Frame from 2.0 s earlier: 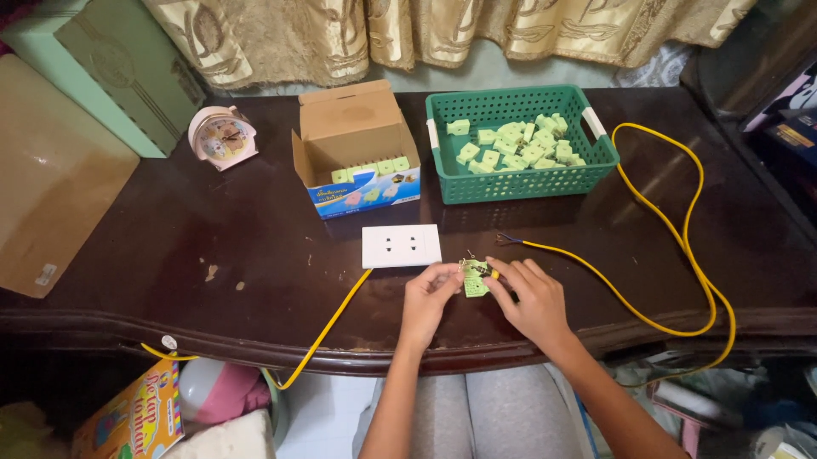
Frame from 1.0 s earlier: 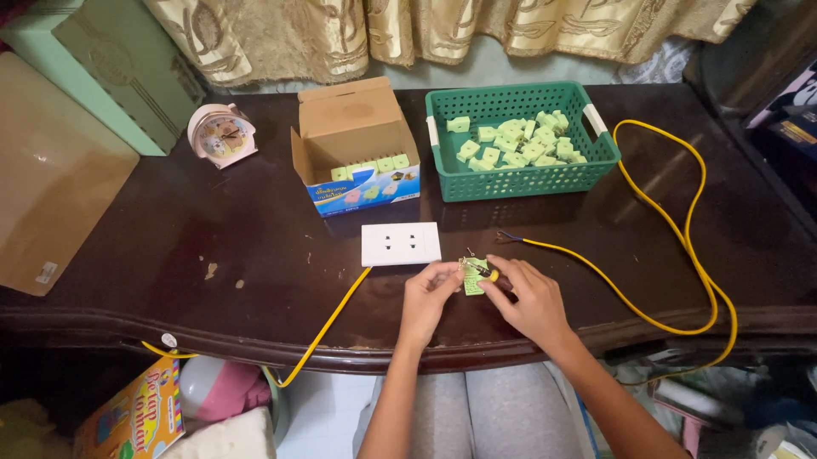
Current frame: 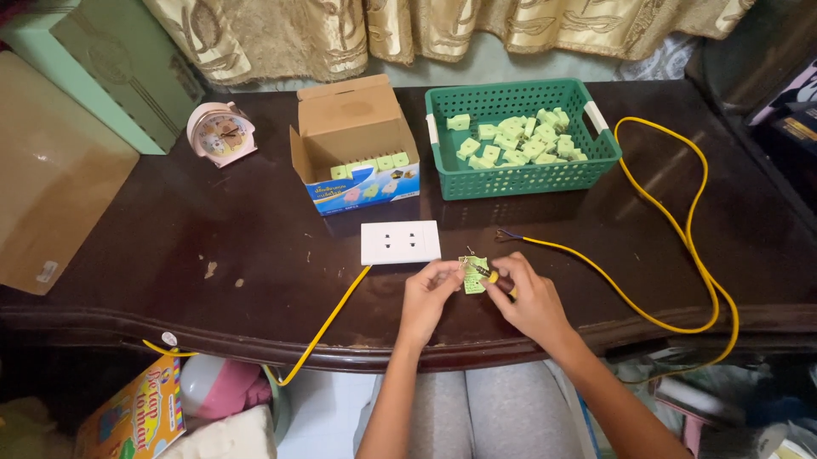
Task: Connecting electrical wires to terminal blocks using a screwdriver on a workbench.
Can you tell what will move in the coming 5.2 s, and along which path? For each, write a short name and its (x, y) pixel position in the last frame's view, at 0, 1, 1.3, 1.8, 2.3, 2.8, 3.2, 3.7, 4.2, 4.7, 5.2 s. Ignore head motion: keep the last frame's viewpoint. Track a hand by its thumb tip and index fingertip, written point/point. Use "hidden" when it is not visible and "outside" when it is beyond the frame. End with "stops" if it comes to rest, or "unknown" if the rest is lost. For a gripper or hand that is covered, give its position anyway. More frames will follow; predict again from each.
yellow and brown screwdriver: (495, 279) (496, 278) (496, 276) (497, 274) (509, 269) (510, 268) (509, 268) (500, 262) (491, 271) stops
metal plug prong: (461, 263) (462, 262) (460, 263) (461, 263) (464, 265) (467, 280) stops
metal plug prong: hidden hidden hidden hidden hidden hidden hidden (445, 273) (449, 260) (455, 254) (455, 257)
left hand: (464, 274)/(463, 265) (465, 276)/(464, 266) (464, 273)/(464, 265) (463, 274)/(464, 265) (458, 273)/(460, 266) (460, 282)/(464, 284) (458, 284)/(465, 286) (440, 278)/(434, 277) (438, 268)/(443, 264) (449, 263)/(452, 255) (451, 266)/(453, 257)
right hand: (487, 285)/(495, 263) (486, 284)/(498, 258) (487, 281)/(495, 270) (490, 278)/(491, 270) (495, 268)/(503, 261) (495, 266)/(503, 261) (493, 267)/(502, 263) (486, 265)/(501, 253) (478, 277)/(486, 259) (479, 278)/(490, 264) (482, 268)/(482, 261)

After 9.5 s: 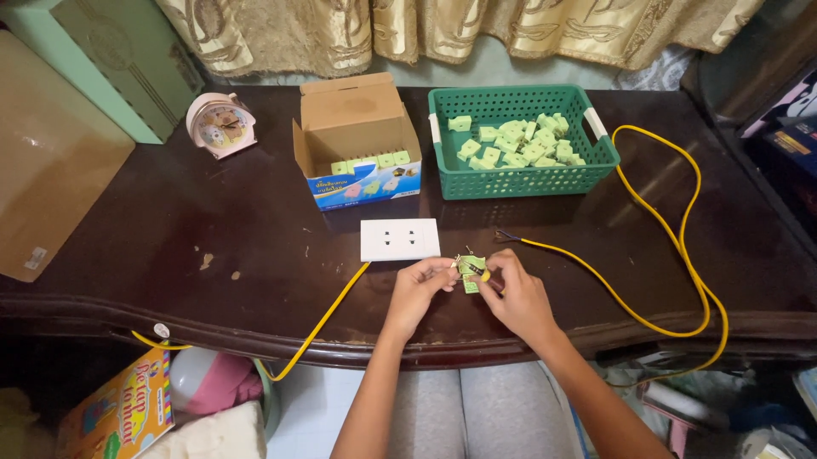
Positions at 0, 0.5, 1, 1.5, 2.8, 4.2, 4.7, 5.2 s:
yellow and brown screwdriver: (486, 277) (484, 268) (485, 276) (486, 269) (487, 276) (508, 266) stops
metal plug prong: (454, 263) (452, 258) (455, 262) (453, 260) (455, 261) (465, 282) (463, 281) hidden
left hand: (454, 276)/(457, 264) (451, 272)/(453, 261) (454, 275)/(456, 263) (453, 273)/(455, 262) (452, 273)/(455, 261) (467, 294)/(467, 290) (468, 295)/(463, 294) (465, 295)/(462, 278)
right hand: (478, 282)/(489, 265) (476, 272)/(479, 260) (474, 282)/(486, 258) (478, 272)/(480, 265) (475, 279)/(483, 273) (491, 266)/(509, 263) (486, 270)/(496, 255) (474, 275)/(474, 266)

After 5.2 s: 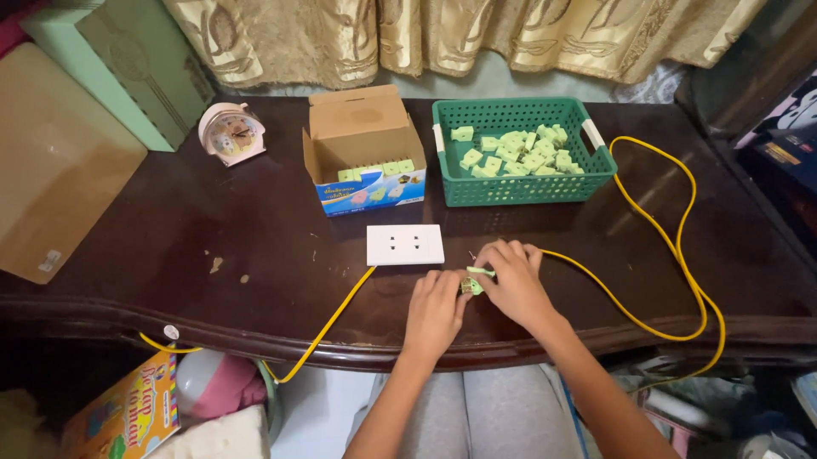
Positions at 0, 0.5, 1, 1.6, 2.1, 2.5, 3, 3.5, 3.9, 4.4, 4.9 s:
light green plug casing half: (480, 270) (479, 279) (472, 283) (469, 282) (477, 289) (490, 288) (493, 284) (468, 279) (471, 267) (464, 256) (452, 257)
light green plug casing half: (472, 287) (472, 287) (470, 289) (469, 288) (476, 293) (490, 292) (491, 289) (469, 282) (472, 270) (464, 259) (453, 260)
small metal screw: (471, 254) (471, 254) (471, 254) (471, 254) (471, 254) (472, 255) (469, 265) (465, 279) hidden hidden hidden
left hand: (469, 297)/(466, 281) (448, 291)/(458, 264) (440, 291)/(449, 265) (438, 291)/(448, 266) (463, 271)/(465, 260) (472, 272)/(475, 257) (468, 284)/(460, 290) (469, 281)/(462, 281) (470, 280)/(468, 265) (468, 264)/(466, 256) (455, 266)/(451, 257)
right hand: (478, 278)/(478, 269) (480, 290)/(477, 278) (474, 296)/(471, 290) (469, 295)/(469, 289) (481, 298)/(478, 282) (501, 304)/(496, 282) (489, 292)/(492, 268) (477, 280)/(471, 263) (481, 271)/(476, 256) (474, 279)/(469, 255) (473, 261)/(472, 253)

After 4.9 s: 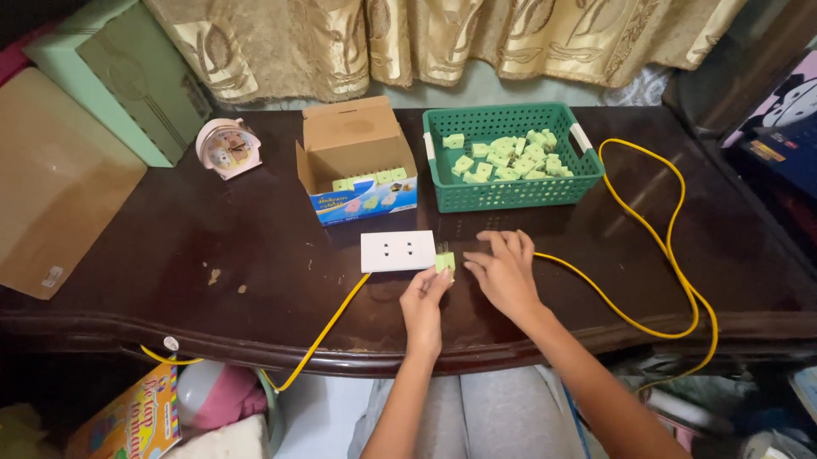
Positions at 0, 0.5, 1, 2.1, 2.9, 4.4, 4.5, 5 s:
yellow and brown screwdriver: (509, 280) (509, 280) (509, 280) (468, 291) (478, 287) (464, 285) stops
left hand: (448, 272)/(445, 264) (440, 271)/(443, 264) (436, 270)/(444, 266) (431, 273)/(434, 267) (450, 275)/(447, 264) (438, 276)/(433, 263) stops
right hand: (467, 267)/(467, 259) (452, 261)/(455, 259) (450, 281)/(443, 273) (460, 299)/(466, 286) (462, 297)/(474, 275) (450, 296)/(462, 271) (456, 294)/(466, 280) (458, 283)/(459, 279)

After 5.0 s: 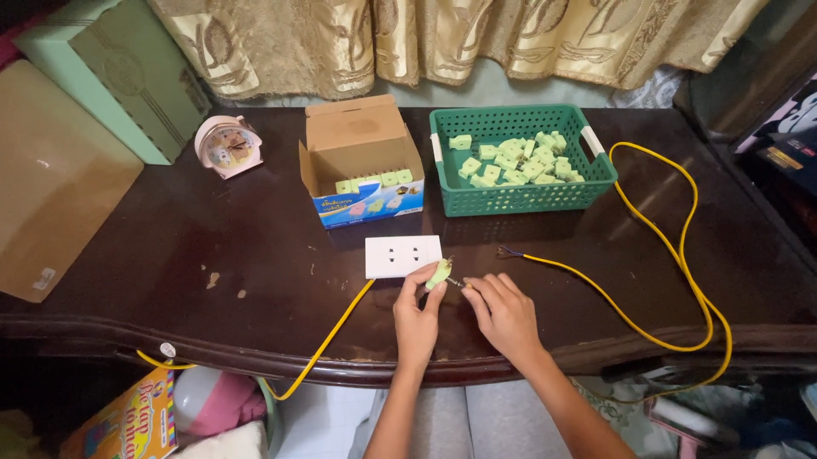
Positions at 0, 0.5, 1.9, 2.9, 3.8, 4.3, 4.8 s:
yellow and brown screwdriver: (470, 292) (470, 301) (472, 322) (475, 317) (468, 323) (458, 313) (472, 324)
right hand: (465, 291)/(466, 287) (465, 300)/(468, 303) (462, 293)/(449, 313) (468, 295)/(453, 311) (466, 299)/(453, 317) (454, 301)/(444, 323) (465, 295)/(445, 318)

